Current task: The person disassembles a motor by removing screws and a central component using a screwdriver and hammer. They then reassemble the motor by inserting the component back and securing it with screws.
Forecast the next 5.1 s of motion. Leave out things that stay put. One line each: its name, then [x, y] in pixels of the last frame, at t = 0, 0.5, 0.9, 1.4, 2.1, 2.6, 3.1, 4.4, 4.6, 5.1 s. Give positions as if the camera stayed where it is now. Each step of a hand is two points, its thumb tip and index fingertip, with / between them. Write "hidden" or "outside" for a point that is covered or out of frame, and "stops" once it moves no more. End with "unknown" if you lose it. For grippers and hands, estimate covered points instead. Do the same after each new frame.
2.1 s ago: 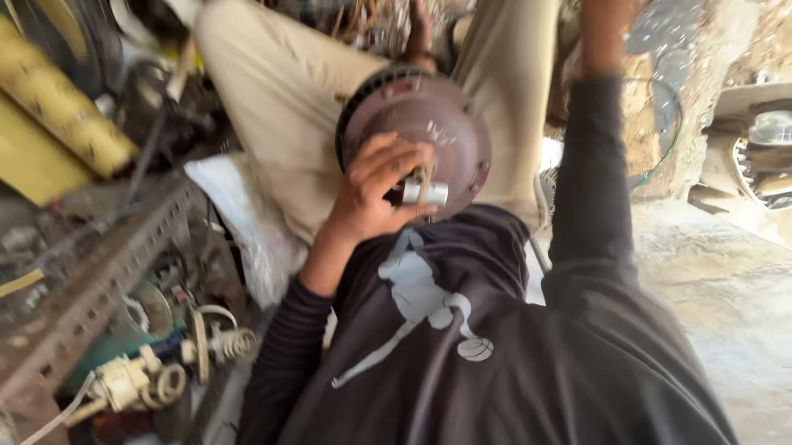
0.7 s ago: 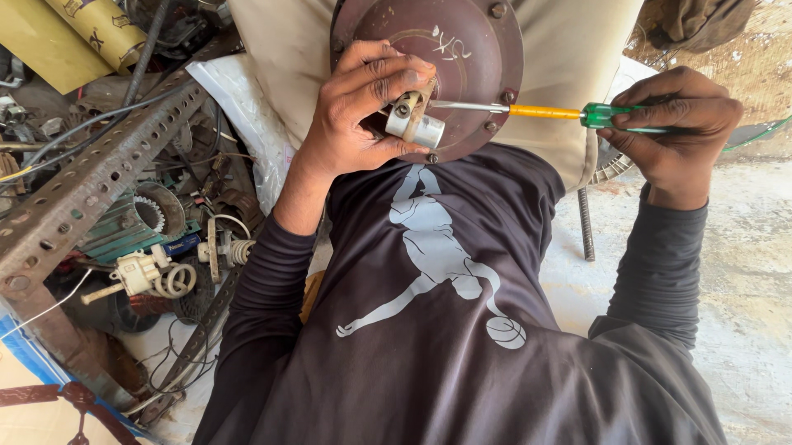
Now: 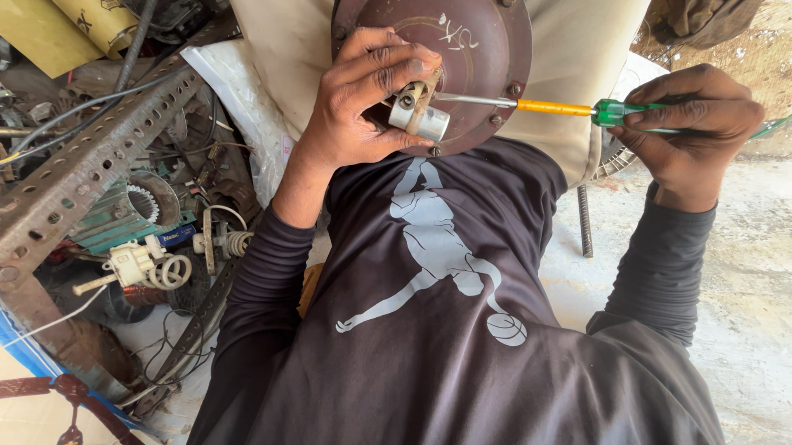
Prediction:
green-handled screwdriver with yellow sleeve: [566, 109] [568, 126] [564, 130] [551, 143] [550, 147] [550, 149] [548, 145] [555, 145] stops
round maroon fan motor with capacitor: [432, 57] [423, 58] [421, 58] [418, 60] [413, 63] [414, 61] [414, 59] [428, 57] stops
right hand: [613, 124]/[637, 115] [626, 151]/[633, 153] [620, 157]/[636, 140] [607, 141]/[618, 152] [582, 175]/[603, 159] [583, 164]/[593, 168] [573, 184]/[604, 161] [589, 177]/[617, 157] [599, 154]/[612, 144] [598, 163]/[614, 152]

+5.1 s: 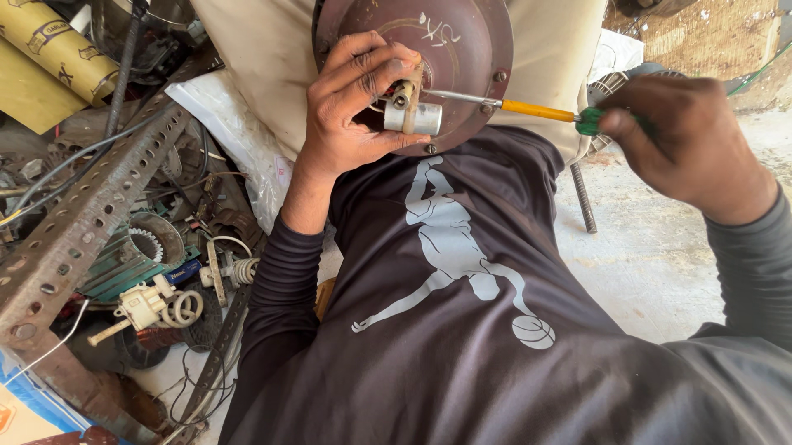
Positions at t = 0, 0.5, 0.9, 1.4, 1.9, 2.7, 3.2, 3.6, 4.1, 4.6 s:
green-handled screwdriver with yellow sleeve: [547, 112] [550, 109] [546, 114] [583, 109] [589, 106] [575, 119] [583, 107] [574, 123] [572, 118] [561, 128]
round maroon fan motor with capacitor: [413, 56] [415, 56] [413, 59] [426, 48] [429, 47] [425, 52] stops
right hand: [593, 129]/[608, 115] [592, 135]/[619, 110] [591, 137]/[612, 113] [601, 142]/[627, 119] [605, 138]/[627, 118] [597, 157]/[614, 125] [591, 140]/[602, 112] [588, 151]/[595, 117] [592, 146]/[597, 111] [588, 159]/[600, 120]

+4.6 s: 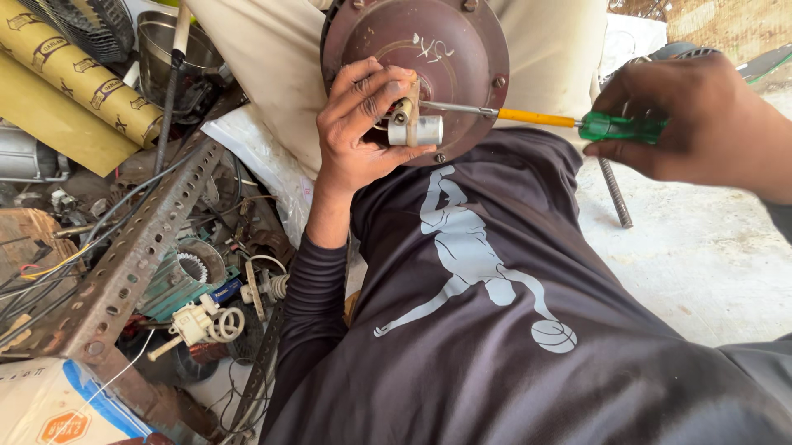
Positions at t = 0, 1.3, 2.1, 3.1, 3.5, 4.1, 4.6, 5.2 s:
green-handled screwdriver with yellow sleeve: [549, 120] outside outside outside hidden hidden hidden hidden
round maroon fan motor with capacitor: [415, 69] [421, 87] [437, 67] [388, 119] [379, 113] [368, 109] [405, 96] [424, 68]
left hand: [438, 148]/[403, 76] [426, 158]/[400, 93] [358, 135]/[352, 133] [320, 69]/[320, 69] [351, 112]/[332, 92] [413, 153]/[385, 123] [445, 91]/[435, 42] [463, 26]/[449, 20]
right hand: [598, 147]/[606, 106] outside outside [428, 155]/[402, 145] [420, 150]/[403, 139] [468, 79]/[478, 52] [480, 62]/[461, 49] [501, 93]/[508, 81]

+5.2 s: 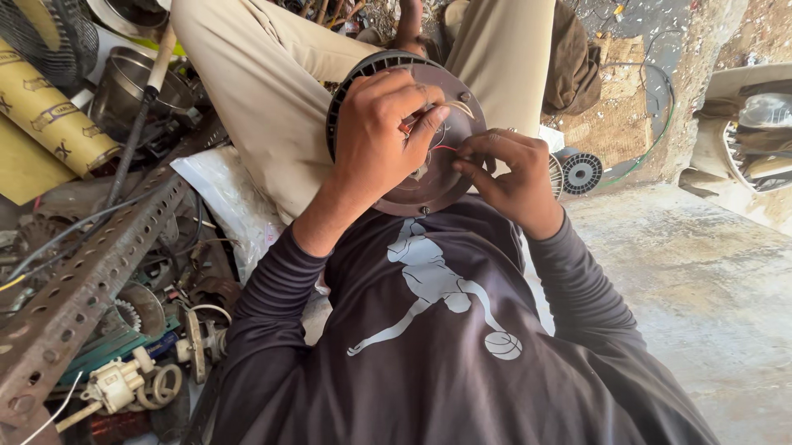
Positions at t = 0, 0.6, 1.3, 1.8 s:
left hand: [445, 109]/[436, 103] [464, 133]/[444, 127] [459, 140]/[444, 124] [458, 143]/[434, 134]
right hand: [459, 160]/[465, 152] [472, 134]/[476, 127] [469, 147]/[473, 130] [486, 151]/[494, 117]

